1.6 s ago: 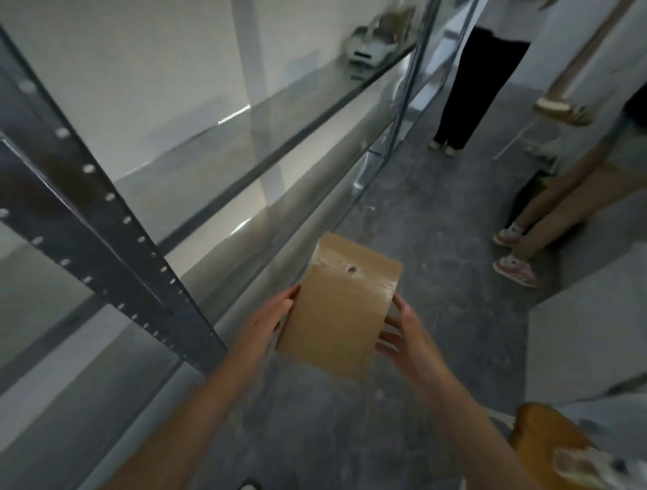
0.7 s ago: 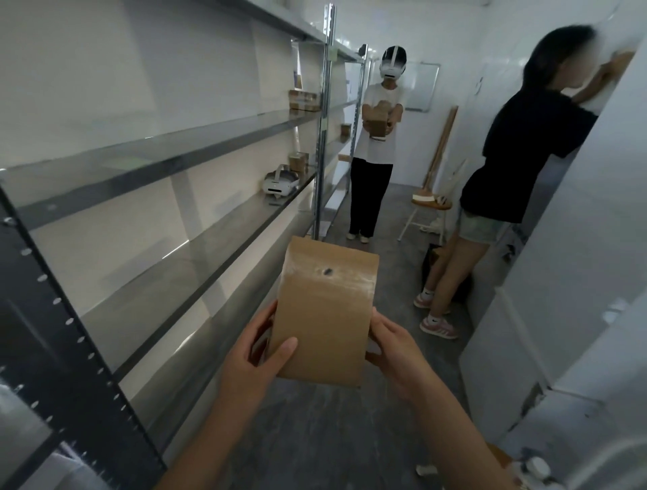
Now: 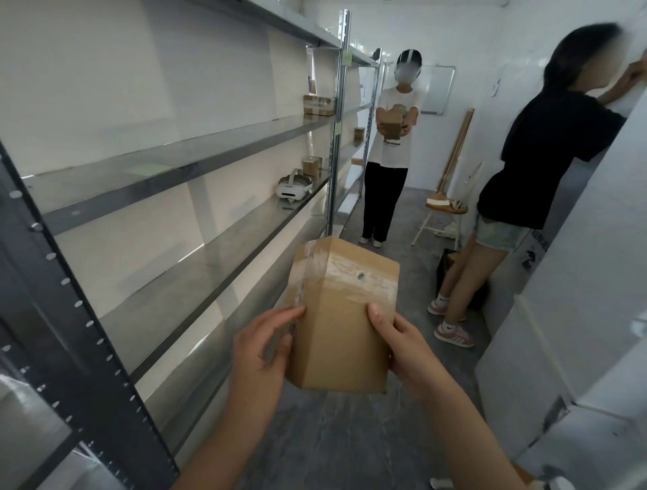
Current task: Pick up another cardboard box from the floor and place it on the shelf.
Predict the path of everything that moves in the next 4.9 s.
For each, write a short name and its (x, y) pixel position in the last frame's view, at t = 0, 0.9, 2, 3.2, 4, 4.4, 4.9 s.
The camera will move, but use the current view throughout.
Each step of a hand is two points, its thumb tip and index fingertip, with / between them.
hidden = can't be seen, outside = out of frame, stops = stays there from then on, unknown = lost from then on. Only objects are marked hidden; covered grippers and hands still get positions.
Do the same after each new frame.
cardboard box with green note and printed tape: (342, 315) (322, 309) (334, 281) (336, 274) (330, 276) (316, 278) (337, 278)
left hand: (289, 335)/(301, 306) (305, 329)/(294, 309) (288, 296)/(299, 274) (288, 277)/(305, 285) (284, 295)/(293, 273) (268, 304)/(285, 285) (288, 297)/(291, 267)
right hand: (368, 305)/(360, 306) (358, 303)/(373, 289) (373, 281)/(365, 267) (386, 259)/(368, 268) (378, 268)/(359, 278) (360, 285)/(349, 267) (386, 274)/(358, 268)

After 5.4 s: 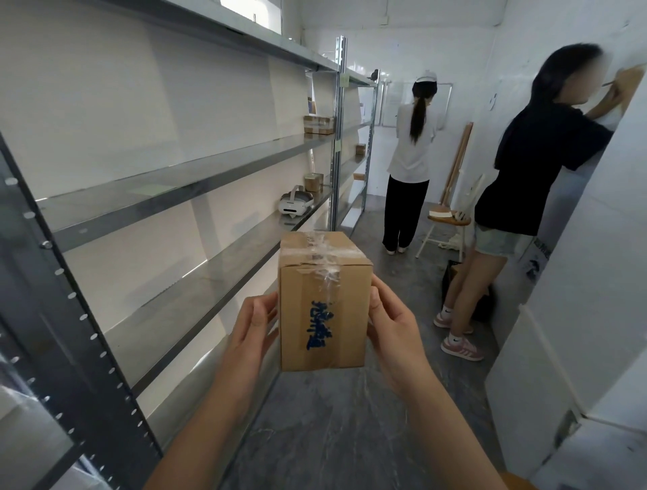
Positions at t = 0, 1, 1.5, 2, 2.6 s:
cardboard box with green note and printed tape: (323, 300) (319, 296) (315, 289) (322, 301) (329, 313)
left hand: (261, 299)/(288, 297) (272, 309)/(282, 291) (269, 309)/(281, 295) (270, 313)/(283, 300) (293, 339)/(286, 297)
right hand: (368, 290)/(358, 269) (359, 287)/(345, 277) (373, 292)/(350, 283) (363, 297)/(352, 292) (374, 297)/(357, 290)

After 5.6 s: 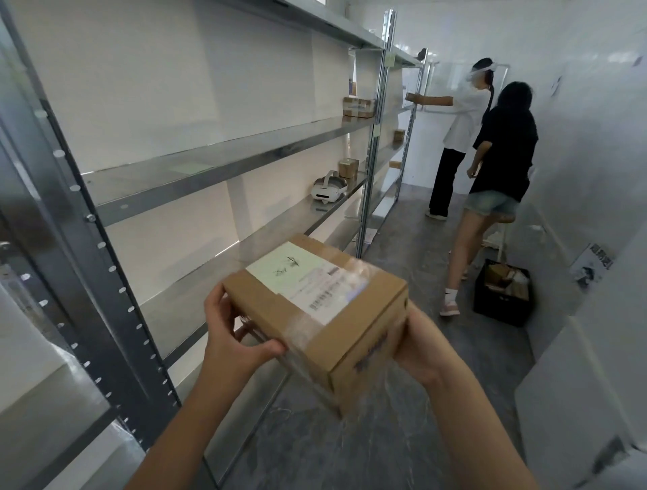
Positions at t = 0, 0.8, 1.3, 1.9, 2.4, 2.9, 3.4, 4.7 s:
cardboard box with green note and printed tape: (317, 318) (352, 276) (359, 286) (324, 249) (337, 262) (319, 276) (216, 309) hidden
left hand: (297, 352)/(242, 278) (265, 306)/(272, 288) (318, 346)/(297, 272) (347, 332)/(274, 286) (266, 293)/(291, 271) (243, 311)/(254, 276) (100, 384)/(138, 340) unknown
right hand: (384, 294)/(358, 294) (427, 275)/(395, 264) (437, 252)/(406, 248) (385, 231)/(366, 227) (395, 252)/(368, 250) (382, 261)/(355, 258) (285, 272)/(269, 265) unknown

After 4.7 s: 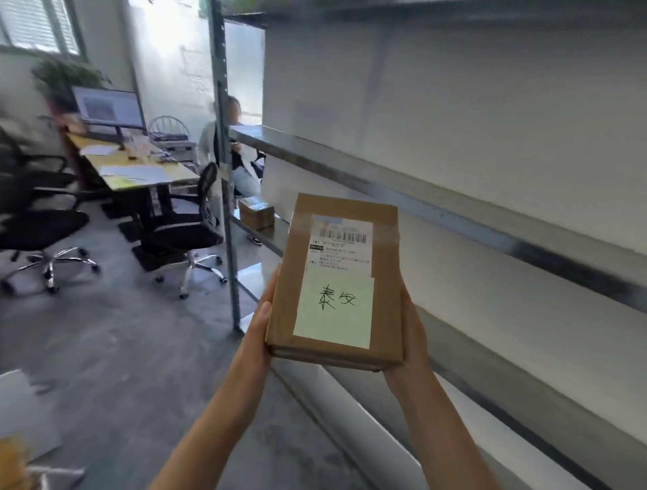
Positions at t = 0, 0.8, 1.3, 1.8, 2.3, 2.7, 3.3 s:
cardboard box with green note and printed tape: (338, 282) (235, 210) (201, 185) (154, 180) (156, 168) (166, 153) (174, 149)

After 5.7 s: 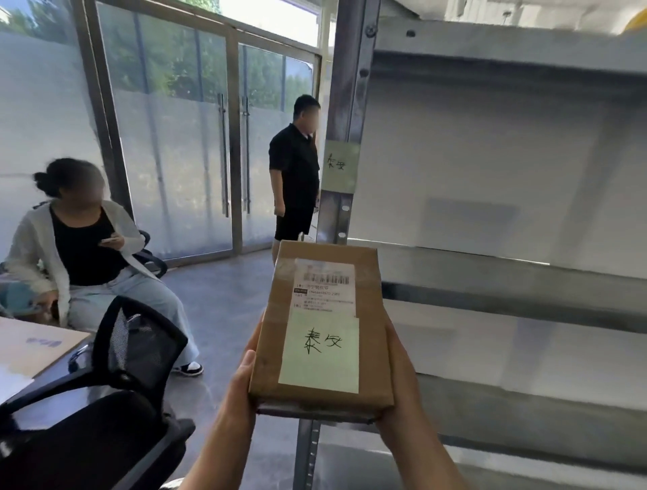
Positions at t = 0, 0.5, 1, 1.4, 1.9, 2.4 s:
cardboard box with green note and printed tape: hidden hidden (385, 314) (441, 272) (445, 238) (424, 243)

